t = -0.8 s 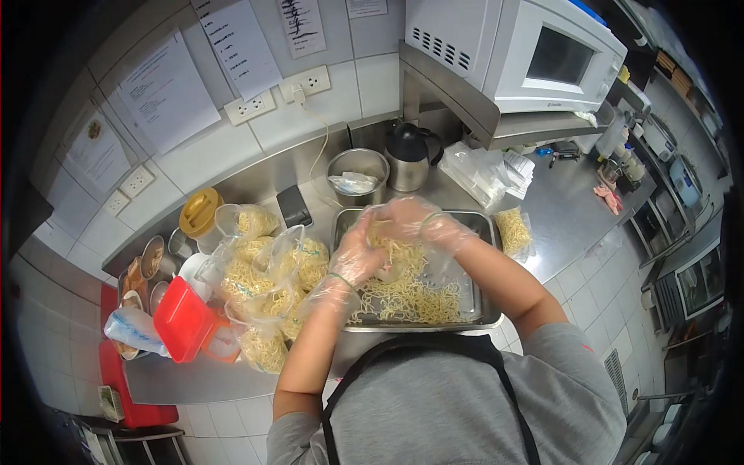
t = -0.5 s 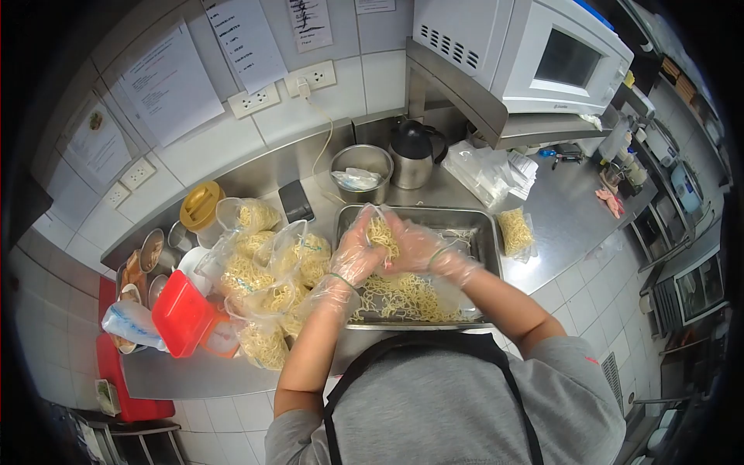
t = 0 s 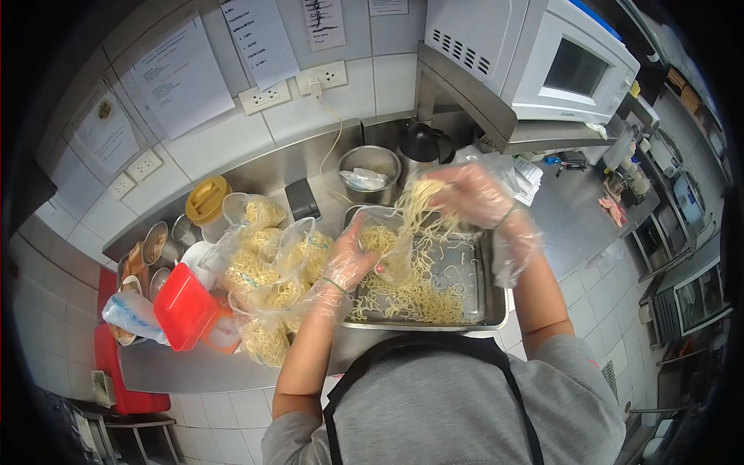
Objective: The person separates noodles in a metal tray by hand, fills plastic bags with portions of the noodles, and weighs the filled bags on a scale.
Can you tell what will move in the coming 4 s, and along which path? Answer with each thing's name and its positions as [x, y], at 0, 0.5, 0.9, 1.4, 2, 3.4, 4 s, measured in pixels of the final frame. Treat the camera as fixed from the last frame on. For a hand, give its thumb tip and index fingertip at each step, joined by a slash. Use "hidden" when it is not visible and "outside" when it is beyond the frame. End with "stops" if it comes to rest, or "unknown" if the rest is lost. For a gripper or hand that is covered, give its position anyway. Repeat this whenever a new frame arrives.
clear plastic bag of noodles: [382, 245] [389, 249] [387, 250] [383, 242] [155, 283] [172, 343] [165, 330]
left hand: [372, 255]/[362, 215] [368, 240]/[365, 217] [362, 237]/[364, 213] [362, 245]/[377, 208] [129, 255]/[123, 229] [189, 383]/[172, 373] [171, 353]/[149, 324]
right hand: [430, 201]/[417, 184] [415, 264]/[407, 220] [396, 224]/[394, 214] [434, 254]/[436, 236] [429, 266]/[432, 240] [435, 266]/[431, 244] [171, 338]/[164, 331]

